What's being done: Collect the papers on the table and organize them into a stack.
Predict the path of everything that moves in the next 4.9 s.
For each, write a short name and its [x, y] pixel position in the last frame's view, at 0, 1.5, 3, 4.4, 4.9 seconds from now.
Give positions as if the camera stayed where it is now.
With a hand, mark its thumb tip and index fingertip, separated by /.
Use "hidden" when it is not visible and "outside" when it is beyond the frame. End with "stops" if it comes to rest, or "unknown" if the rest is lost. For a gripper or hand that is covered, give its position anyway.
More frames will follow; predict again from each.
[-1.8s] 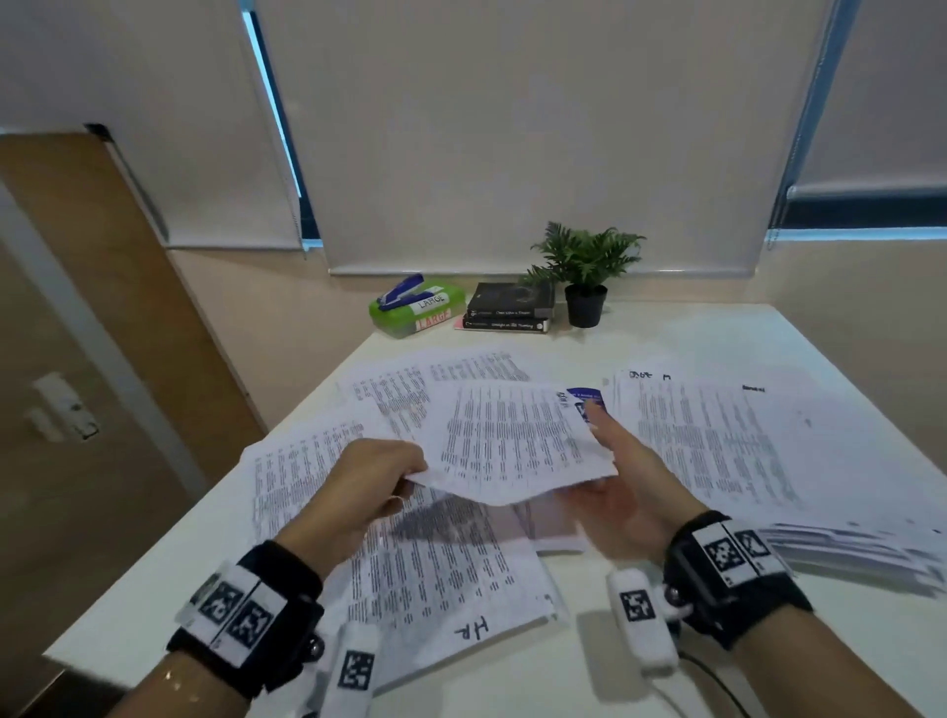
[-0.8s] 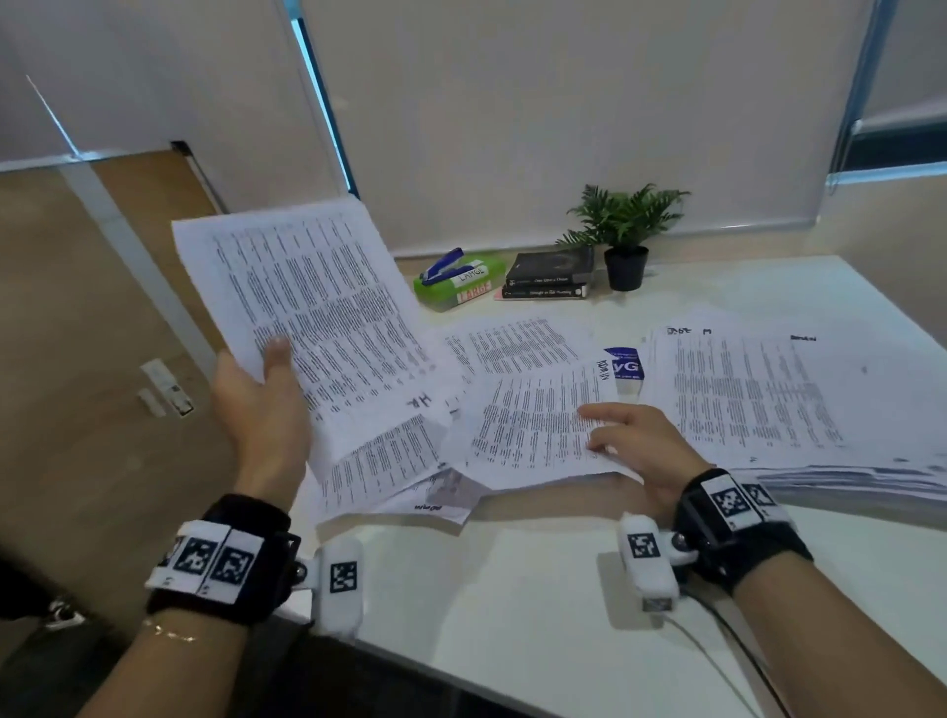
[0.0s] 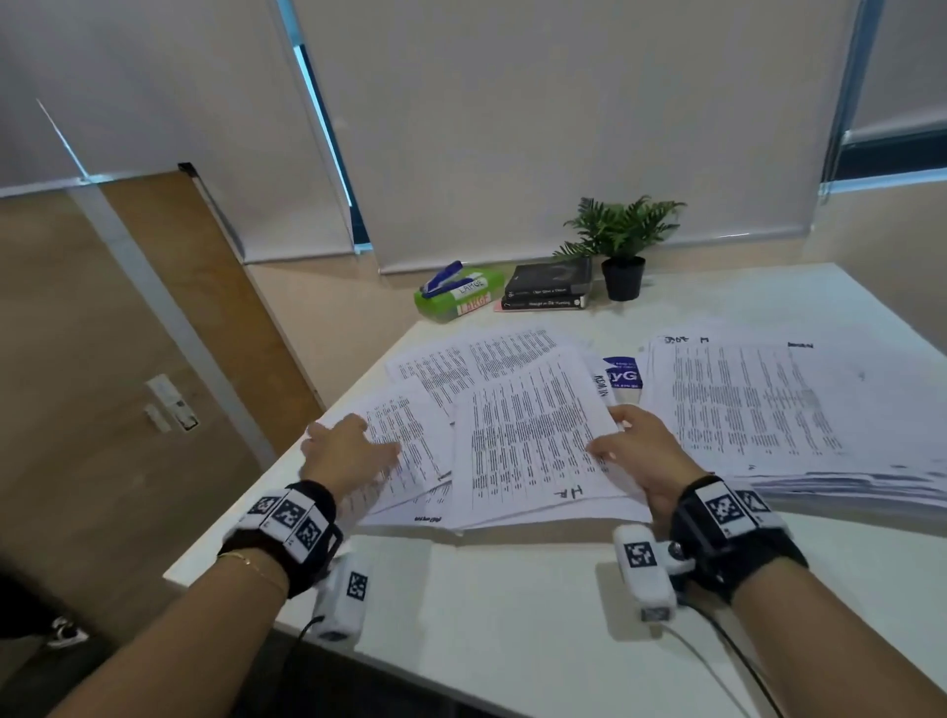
printed paper sheet: [392, 444] [349, 308] [542, 421] hidden hidden
printed paper sheet: [503, 352] [503, 352] [466, 247] [558, 415] [546, 425]
left hand: [410, 444]/[364, 432] [333, 332]/[320, 367] [399, 310]/[401, 311] [493, 378]/[484, 384] [487, 356]/[472, 362]
right hand: [589, 450]/[591, 423] [587, 447]/[572, 419] [581, 441]/[591, 405] [589, 442]/[598, 405] [585, 447]/[589, 405]

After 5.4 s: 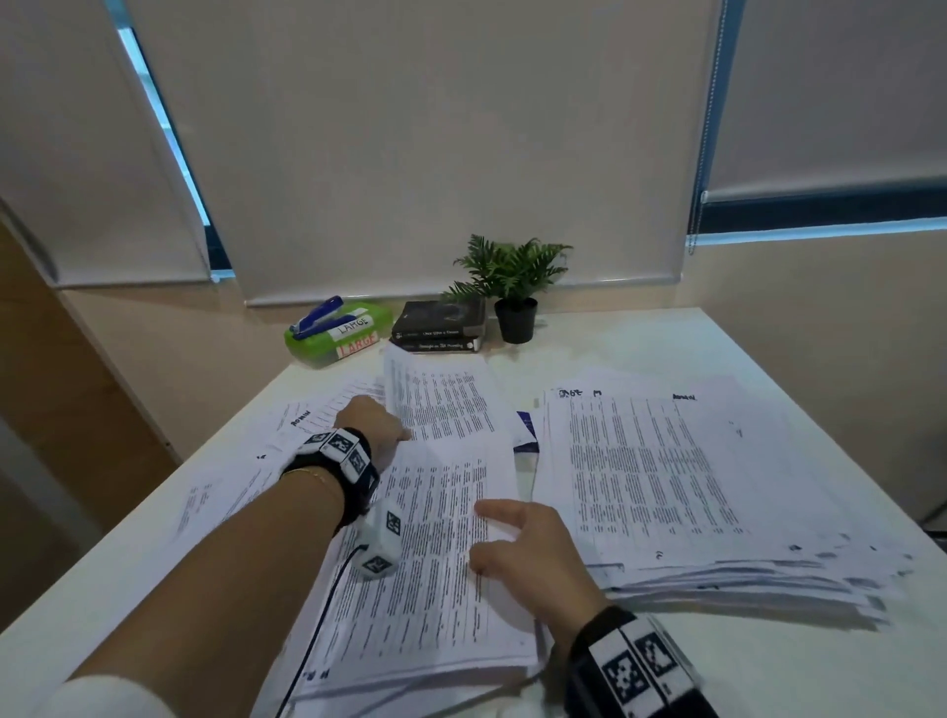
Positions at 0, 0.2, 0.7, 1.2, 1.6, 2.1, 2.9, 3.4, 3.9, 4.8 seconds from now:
printed paper sheet: [429, 555] [416, 536] [415, 546] hidden hidden hidden hidden hidden hidden hidden
printed paper sheet: [441, 400] [395, 310] [407, 403] [418, 522] [442, 436] [618, 468] [667, 486] stops
printed sheet marked Admin: hidden hidden hidden [255, 573] [242, 574] [258, 429] [448, 578] [462, 563] [439, 644] [468, 694]
printed paper sheet: hidden hidden hidden hidden hidden [265, 584] [283, 566] [276, 505] [377, 420] [479, 535]
few printed paper sheets: hidden hidden hidden hidden hidden [421, 527] [421, 527] [421, 527] [421, 527] [348, 522]
left hand: [407, 435]/[388, 436] [353, 334]/[349, 341] [353, 422]/[346, 449] [288, 539]/[233, 517] [228, 577]/[171, 560] [206, 438]/[211, 443] [318, 540]/[263, 509] [252, 553]/[219, 546] [307, 406]/[290, 407] [336, 534]/[300, 539]
right hand: [473, 557]/[476, 499] [472, 545]/[472, 494] [521, 455]/[475, 493] [488, 542]/[485, 522] [529, 477]/[512, 451] [709, 495]/[689, 466] [514, 552]/[514, 509] [512, 549]/[542, 464] [514, 532]/[495, 521] [521, 517]/[535, 483]

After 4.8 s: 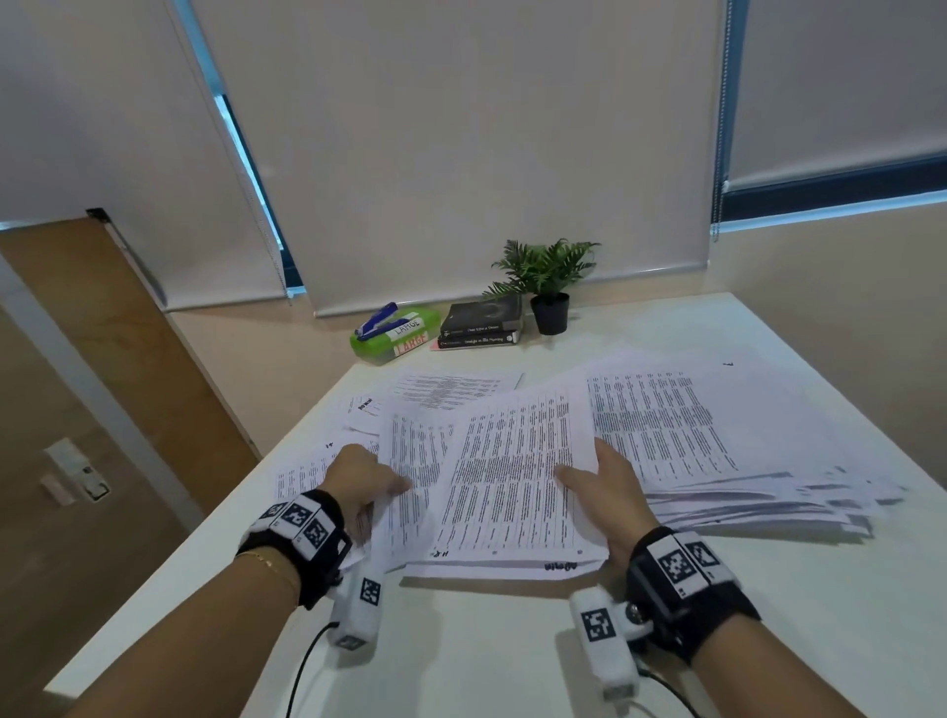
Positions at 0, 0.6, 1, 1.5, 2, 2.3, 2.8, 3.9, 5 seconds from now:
few printed paper sheets: [414, 474] [374, 305] [499, 432] [520, 458] [541, 459] [535, 477] hidden hidden hidden
printed sheet marked Admin: [444, 392] [444, 392] [444, 392] [444, 392] [446, 374] [529, 347] [492, 446] [480, 442] hidden
printed sheets marked IT: [303, 477] [303, 477] [303, 477] [303, 477] [303, 477] [303, 477] [303, 477] [392, 453] [509, 471]
left hand: [405, 486]/[379, 486] [312, 306]/[320, 311] [441, 407]/[443, 411] [492, 438]/[459, 407] [459, 420]/[460, 426] [482, 418]/[505, 420] [403, 491]/[434, 458] [385, 458]/[344, 467] [480, 475]/[438, 462]
right hand: [552, 463]/[565, 440] [553, 475]/[561, 419] [562, 416]/[533, 456] [575, 460]/[566, 444] [597, 461]/[615, 394] [577, 465]/[597, 383] [551, 452]/[548, 451] [560, 474]/[564, 438] [551, 449]/[616, 420]

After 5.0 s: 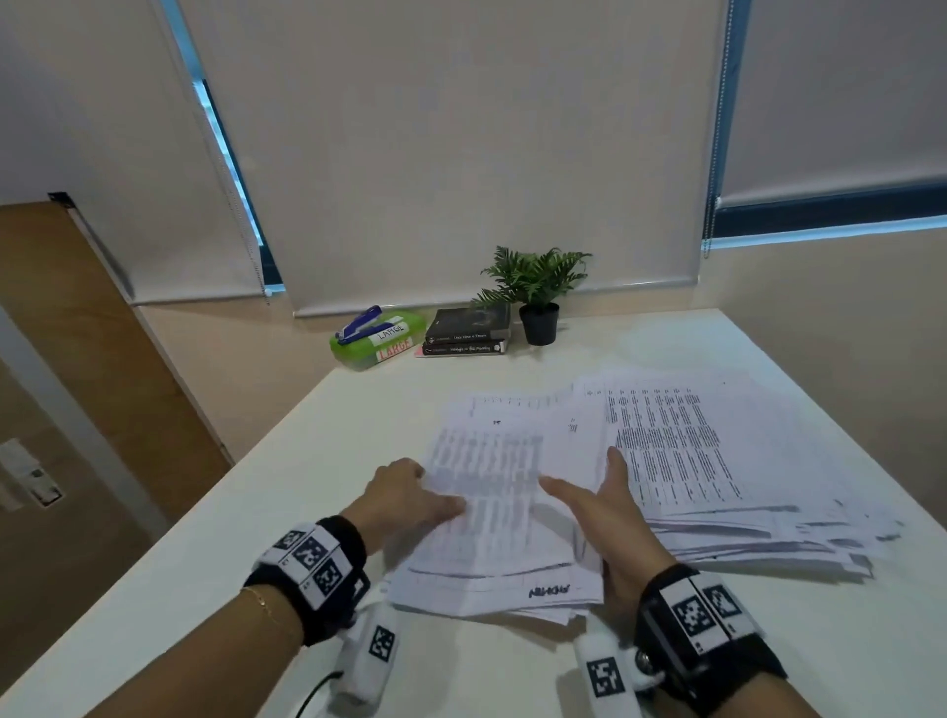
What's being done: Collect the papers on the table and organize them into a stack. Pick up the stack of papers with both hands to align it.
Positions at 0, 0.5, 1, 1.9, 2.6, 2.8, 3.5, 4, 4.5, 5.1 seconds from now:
thick stack of printed papers: [710, 466] [710, 466] [710, 466] [644, 470] [591, 492] [564, 470] [467, 277] [478, 345] [471, 405] [475, 421]
printed sheets marked IT: [496, 496] [493, 488] [523, 478] hidden hidden hidden hidden hidden hidden hidden
left hand: [465, 497]/[420, 480] [445, 448]/[419, 443] [442, 429]/[443, 412] [587, 447]/[548, 453] [567, 469]/[538, 471] [517, 460]/[503, 433] [436, 311]/[406, 280] [463, 358]/[419, 318] [430, 337]/[328, 253] [357, 270]/[355, 287]
right hand: [542, 474]/[609, 442] [535, 498]/[565, 415] [570, 443]/[574, 405] [716, 447]/[753, 463] [627, 475]/[655, 456] [620, 458]/[642, 411] [559, 308]/[606, 242] [540, 353]/[608, 284] [532, 363]/[616, 248] [620, 267]/[622, 267]

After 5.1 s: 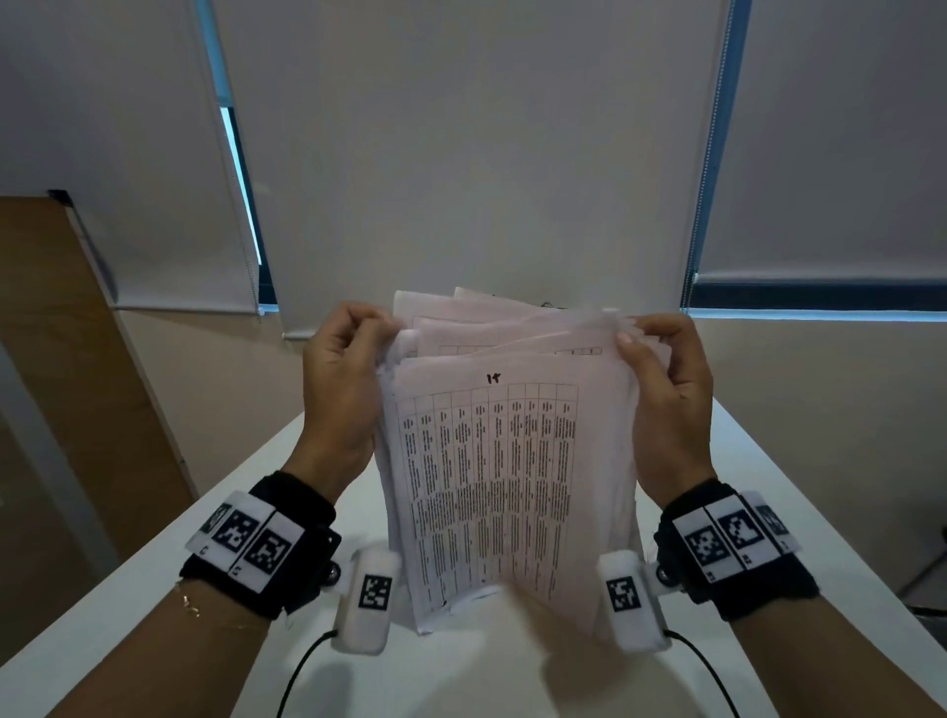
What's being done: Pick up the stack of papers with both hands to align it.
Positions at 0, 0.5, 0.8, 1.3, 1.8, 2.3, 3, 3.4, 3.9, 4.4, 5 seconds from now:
thick stack of printed papers: [506, 466] [498, 453] [500, 447] [494, 452] [492, 458] [494, 464] [507, 454] [500, 460] [498, 464] [485, 484] [495, 437]
left hand: [394, 316]/[390, 330] [455, 409]/[423, 374] [460, 401]/[398, 356] [461, 387]/[379, 345] [421, 294]/[418, 306] [458, 329]/[456, 310] [454, 426]/[454, 397] [467, 450]/[456, 420] [470, 453]/[460, 421] [454, 451]/[449, 422] [445, 413]/[439, 386]
right hand: [627, 338]/[629, 339] [540, 399]/[587, 346] [543, 390]/[626, 324] [528, 380]/[612, 306] [574, 333]/[577, 319] [553, 347]/[577, 304] [552, 353]/[623, 289] [556, 348]/[569, 318] [481, 303]/[478, 307] [469, 334]/[473, 320] [542, 392]/[564, 366]

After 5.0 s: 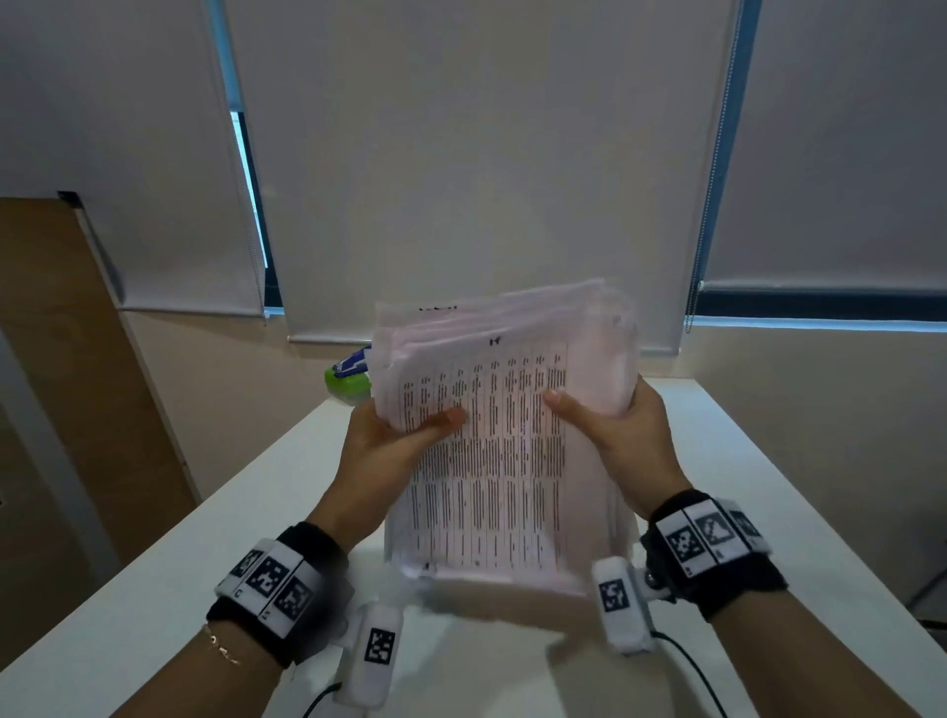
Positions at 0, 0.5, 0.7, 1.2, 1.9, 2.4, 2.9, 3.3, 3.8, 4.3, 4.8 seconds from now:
thick stack of printed papers: [503, 444] [512, 434] [512, 453] [524, 369] [501, 494] [503, 454] [513, 459] [513, 487] [510, 492] [510, 493] [516, 471]
left hand: [454, 419]/[447, 392] [467, 430]/[459, 412] [469, 488]/[462, 459] [464, 439]/[461, 408] [421, 472]/[418, 438] [429, 451]/[419, 426] [440, 448]/[426, 421] [443, 437]/[392, 344] [450, 442]/[416, 358] [437, 449]/[407, 367] [445, 446]/[438, 423]
right hand: [551, 400]/[573, 373] [548, 426]/[588, 387] [540, 471]/[565, 433] [557, 413]/[575, 379] [570, 492]/[573, 448] [584, 416]/[603, 389] [587, 441]/[604, 419] [583, 439]/[648, 360] [610, 403]/[599, 393] [606, 411]/[605, 400] [576, 451]/[585, 426]

